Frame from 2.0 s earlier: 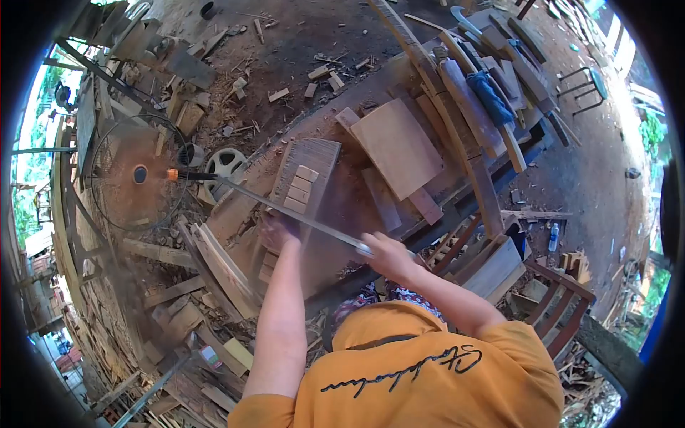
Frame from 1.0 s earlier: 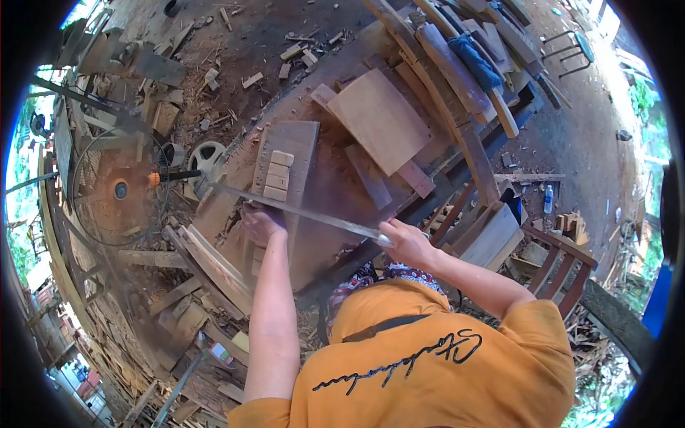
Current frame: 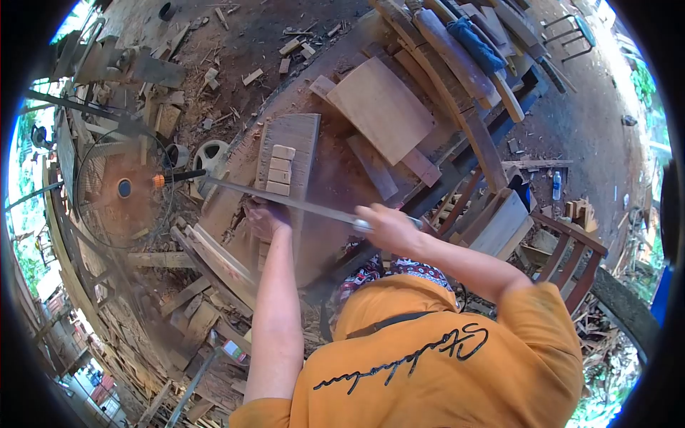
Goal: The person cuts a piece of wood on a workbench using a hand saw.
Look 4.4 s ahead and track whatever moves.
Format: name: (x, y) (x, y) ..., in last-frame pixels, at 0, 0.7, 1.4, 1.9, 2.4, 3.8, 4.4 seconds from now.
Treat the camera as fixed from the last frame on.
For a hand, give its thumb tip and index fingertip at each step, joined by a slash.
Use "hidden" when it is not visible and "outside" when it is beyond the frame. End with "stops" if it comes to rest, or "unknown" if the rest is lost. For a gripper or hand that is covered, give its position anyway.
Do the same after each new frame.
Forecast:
hand saw: (300, 204) (295, 203) (287, 200) (271, 196) (265, 194) (267, 196) (294, 203)
right hand: (358, 225)/(357, 217) (359, 227)/(358, 218) (348, 219)/(345, 213) (337, 218)/(335, 209) (330, 217)/(328, 208) (332, 217)/(329, 208) (361, 227)/(361, 219)

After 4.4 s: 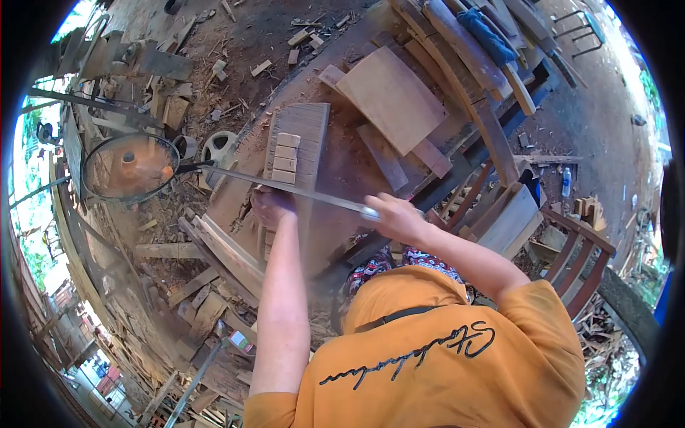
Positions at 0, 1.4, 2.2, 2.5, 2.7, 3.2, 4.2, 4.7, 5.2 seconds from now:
hand saw: (303, 193) (316, 194) (315, 191) (327, 195) (294, 184) (296, 184) (276, 174) (286, 178) (291, 184)
notched wood strip: (280, 190) (279, 188) (283, 197) (286, 199) (290, 197) stops
left hand: (260, 185)/(261, 189) (263, 185)/(261, 191) (263, 176)/(265, 178) (265, 178)/(270, 180) (269, 179)/(273, 180) (266, 182)/(277, 182) (277, 178)/(281, 181) stops
right hand: (371, 217)/(371, 210) (387, 218)/(386, 209) (376, 226)/(390, 219) (381, 230)/(393, 222) (352, 219)/(367, 206) (341, 210)/(360, 202) (335, 201)/(347, 199) (349, 205)/(362, 204) (341, 209)/(355, 204)

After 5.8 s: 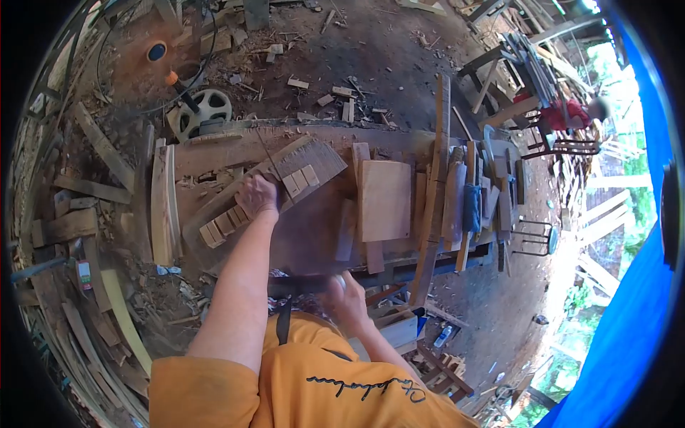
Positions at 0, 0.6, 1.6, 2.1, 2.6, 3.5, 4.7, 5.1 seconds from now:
hand saw: (296, 211) (297, 206) (291, 196) (288, 190) (282, 184) (315, 209) (306, 196) (294, 180)
left hand: (259, 177)/(258, 181) (262, 175)/(257, 182) (253, 174)/(254, 182) (251, 175)/(251, 182) (250, 176)/(248, 179) (270, 160)/(266, 166) (271, 169)/(265, 170) (273, 166)/(266, 169)
right hand: (327, 275)/(335, 279) (322, 266)/(330, 271) (316, 244)/(327, 248) (311, 237)/(322, 241) (310, 232)/(319, 237) (344, 270)/(346, 275) (329, 246)/(337, 248) (316, 227)/(326, 230)

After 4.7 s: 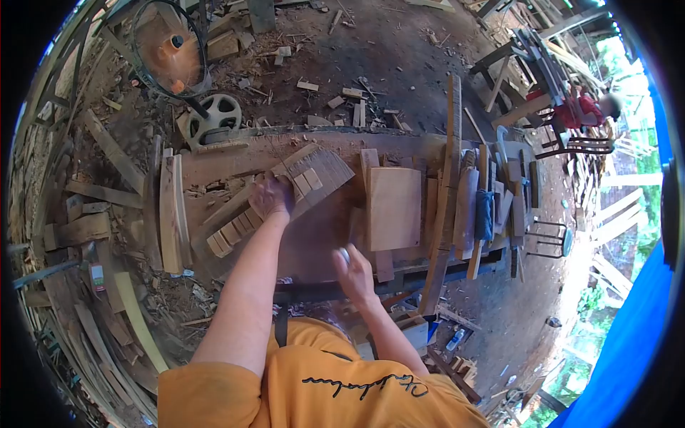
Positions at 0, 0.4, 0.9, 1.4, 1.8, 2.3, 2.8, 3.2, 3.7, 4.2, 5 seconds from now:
hand saw: (311, 207) (299, 191) (303, 197) (305, 200) (292, 175) (296, 181) (296, 182) (296, 181) (301, 190) (306, 194) (308, 195)
left hand: (277, 179)/(271, 179) (278, 176)/(272, 178) (279, 177)/(270, 181) (280, 176)/(273, 180) (280, 177)/(272, 181) (278, 179)/(272, 180) (280, 178)/(272, 181) (279, 176)/(272, 176) (244, 184)/(249, 173) (263, 174)/(261, 171) (278, 171)/(265, 176)
right hand: (335, 258)/(344, 259) (322, 239)/(333, 241) (323, 245)/(332, 246) (331, 260)/(341, 259) (316, 234)/(327, 234) (318, 238)/(330, 238) (321, 245)/(331, 245) (320, 244)/(331, 243) (323, 246)/(333, 246) (328, 257)/(338, 257) (326, 252)/(336, 251)

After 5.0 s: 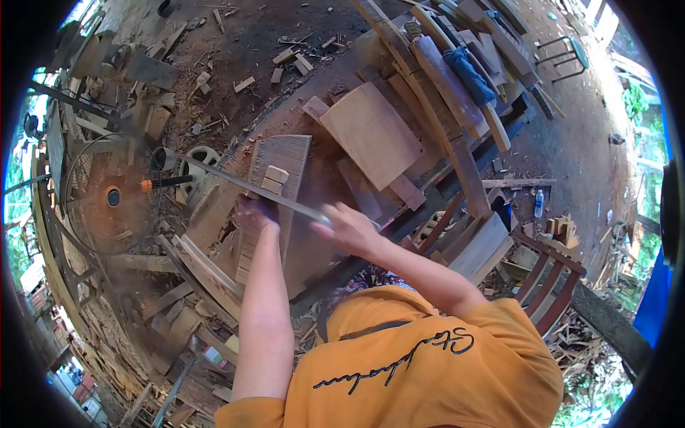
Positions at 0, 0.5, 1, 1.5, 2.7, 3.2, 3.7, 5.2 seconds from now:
hand saw: (273, 196) (266, 193) (405, 251) (384, 213) (363, 212) (305, 225) (291, 223) (295, 229)
notched wood strip: (262, 219) (262, 219) (259, 217) (256, 229) (272, 234) (256, 221) (268, 212) (270, 215)
left hand: (247, 190)/(245, 198) (243, 191)/(247, 199) (243, 196)/(243, 203) (256, 219)/(242, 218) (282, 235)/(265, 226) (249, 210)/(245, 210) (245, 204)/(247, 198) (249, 208)/(252, 208)
right hand: (325, 232)/(337, 222) (318, 228)/(329, 218) (431, 277)/(433, 270) (449, 279)/(448, 278) (441, 270)/(442, 268) (384, 261)/(391, 258) (362, 265)/(373, 261) (360, 269)/(370, 261)

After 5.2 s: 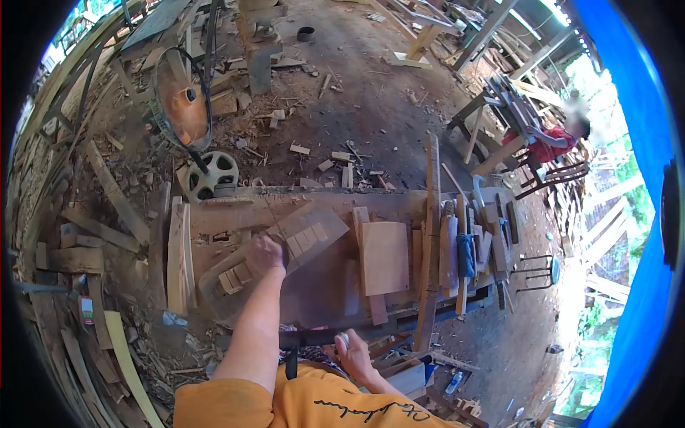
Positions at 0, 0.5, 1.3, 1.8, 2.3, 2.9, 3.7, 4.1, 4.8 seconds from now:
hand saw: (303, 278) (306, 280) (301, 270) (302, 280) (307, 285) (326, 314) (297, 277) (303, 291) (305, 294)
right hand: (333, 335)/(340, 335) (331, 335)/(339, 334) (326, 330)/(334, 331) (326, 330)/(334, 329) (329, 339)/(340, 339) (345, 366)/(350, 363) (319, 341)/(327, 338) (321, 336)/(330, 332) (327, 337)/(334, 335)

